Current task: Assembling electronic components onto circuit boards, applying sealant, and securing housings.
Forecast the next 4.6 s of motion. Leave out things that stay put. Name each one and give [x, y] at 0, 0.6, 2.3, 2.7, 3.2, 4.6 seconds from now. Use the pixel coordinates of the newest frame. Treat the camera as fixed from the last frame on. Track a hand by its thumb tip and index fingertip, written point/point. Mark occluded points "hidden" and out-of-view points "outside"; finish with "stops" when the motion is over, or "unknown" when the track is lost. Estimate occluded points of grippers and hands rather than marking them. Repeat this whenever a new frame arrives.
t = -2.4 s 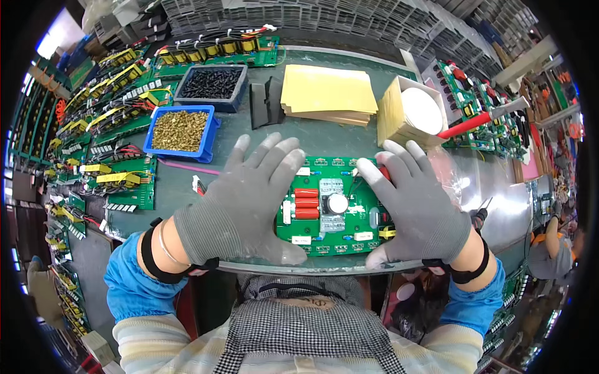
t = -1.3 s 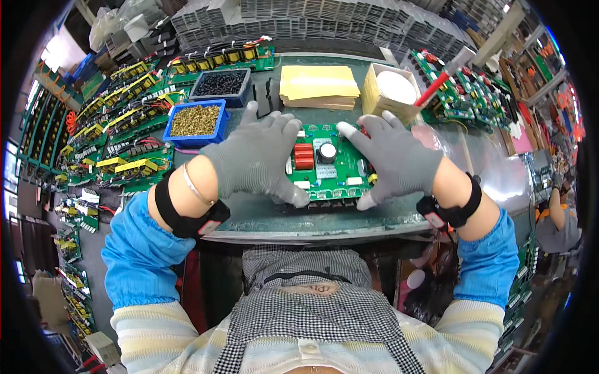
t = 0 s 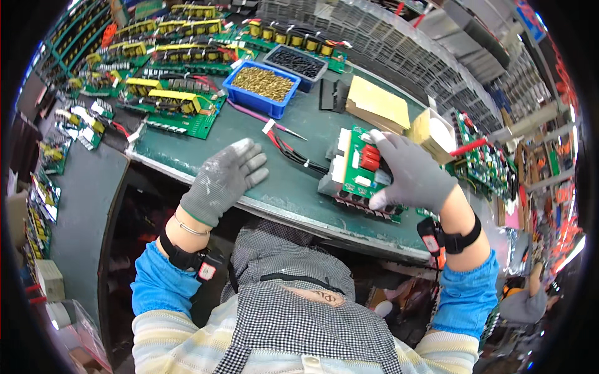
left hand: [235, 142]/[253, 137] [307, 127]/[311, 117] [304, 102]/[305, 107] [344, 156]/[332, 157] [340, 150]/[321, 155] [350, 154]/[333, 157]
right hand: [377, 205]/[376, 134] [378, 209]/[375, 138] [357, 197]/[364, 149] [360, 202]/[365, 146] [361, 203]/[364, 149] [356, 198]/[369, 134]

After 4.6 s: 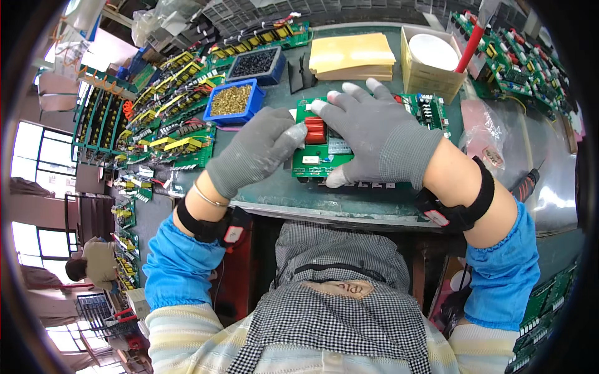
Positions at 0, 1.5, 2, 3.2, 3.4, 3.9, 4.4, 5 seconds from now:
orange and black electric screwdriver: [526, 185] [526, 185] [526, 185] [526, 185] [526, 185] [509, 210] hidden [210, 209]
left hand: [302, 134]/[296, 141] [278, 150]/[282, 128] [290, 158]/[295, 133] [255, 100]/[248, 94] [238, 104]/[235, 103] [232, 78]/[239, 84] [228, 112]/[243, 109] [252, 158]/[273, 169]
right hand: [335, 176]/[321, 100] [343, 179]/[328, 106] [348, 180]/[327, 106] [394, 168]/[385, 78] [519, 131]/[526, 85] [515, 210]/[513, 189] unknown

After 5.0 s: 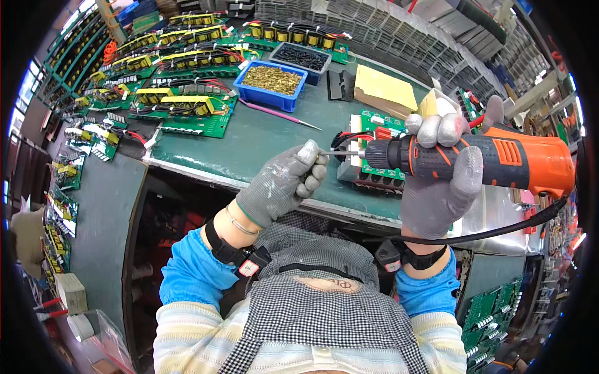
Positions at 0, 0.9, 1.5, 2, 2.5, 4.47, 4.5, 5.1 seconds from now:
orange and black electric screwdriver: [473, 161] [507, 138] [528, 184] [526, 178] [515, 157] [443, 5] [447, 10] [472, 71]
black plastic end cover: [334, 85] [334, 85] [333, 85] [336, 119] [342, 138] [346, 133] stops
left hand: [309, 142]/[323, 160] [307, 85]/[317, 96] [332, 88]/[318, 87] [338, 123]/[330, 140] [347, 138]/[334, 150] [301, 133]/[311, 126] [300, 137]/[309, 127] [320, 147]/[323, 138]
right hand: [474, 162]/[491, 97] [522, 159]/[513, 128] [541, 213]/[535, 170] [535, 208]/[531, 154] [543, 194]/[539, 133] [502, 64]/[454, 16] [513, 75]/[464, 13] [499, 118]/[467, 52]

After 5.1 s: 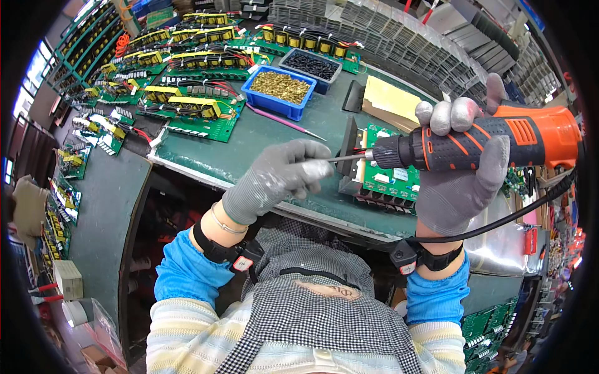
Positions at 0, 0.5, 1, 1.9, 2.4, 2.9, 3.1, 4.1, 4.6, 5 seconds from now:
orange and black electric screwdriver: [475, 145] [480, 158] [485, 159] [491, 161] [478, 144] [438, 77] [438, 72] [529, 261] [481, 264] [480, 251]
left hand: [321, 161]/[326, 151] [333, 178]/[329, 173] [330, 180]/[326, 173] [348, 198]/[360, 111] [346, 191]/[362, 137] [348, 194]/[361, 141] [349, 191]/[362, 139] [343, 187]/[352, 111] [329, 197]/[329, 161] [323, 199]/[323, 161]
right hand: [506, 149]/[479, 74] [512, 167]/[487, 90] [508, 158]/[488, 103] [509, 166]/[498, 109] [483, 147]/[476, 90] [401, 85]/[388, 84] [400, 89]/[386, 55] [501, 265]/[535, 231] [489, 254]/[492, 246] [431, 245]/[436, 228]

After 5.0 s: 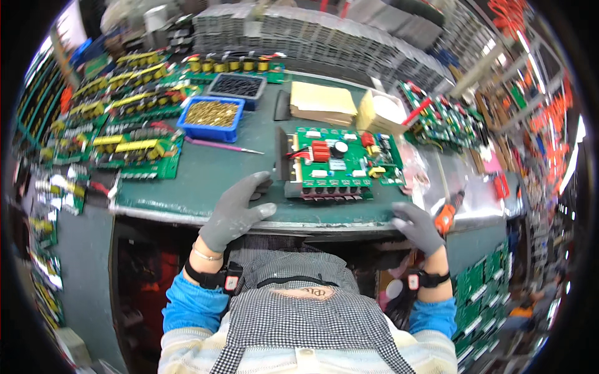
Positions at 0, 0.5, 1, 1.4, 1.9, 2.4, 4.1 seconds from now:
green circuit board assembly with red capacitors: [343, 159] [347, 165] [340, 159] [324, 150] [484, 199] [485, 207] [497, 195]
black plastic end cover: [282, 155] [275, 158] [267, 149] [252, 139] [492, 152] [490, 173] hidden
left hand: [273, 209]/[264, 175] [262, 208]/[255, 176] [276, 212]/[269, 189] [275, 210]/[268, 178] [303, 206]/[305, 180] [274, 187]/[275, 173] [254, 22]/[229, 24]
right hand: [395, 222]/[395, 205] [353, 200]/[356, 194] [336, 189]/[337, 185] [322, 192]/[318, 185] [474, 216]/[472, 213] [475, 211]/[476, 212] [466, 215]/[465, 213]

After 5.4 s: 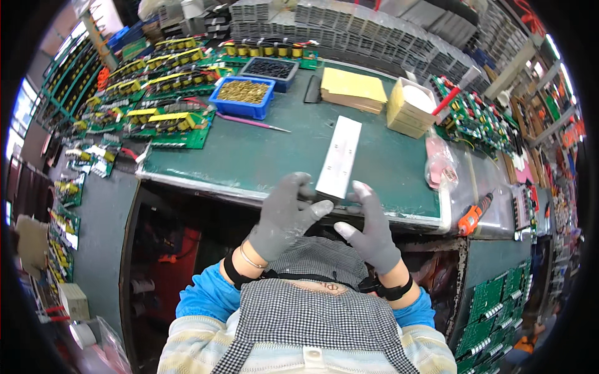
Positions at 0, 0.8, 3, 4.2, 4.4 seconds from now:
aluminium heat sink bar: [340, 157] [380, 150] stops
left hand: [327, 207]/[307, 183] [384, 114]/[378, 113] outside [168, 273]/[164, 263] [225, 205]/[226, 195]
right hand: [336, 231]/[352, 186] [387, 176]/[404, 163] [457, 200]/[457, 185] [417, 241]/[430, 223] [395, 251]/[411, 232]

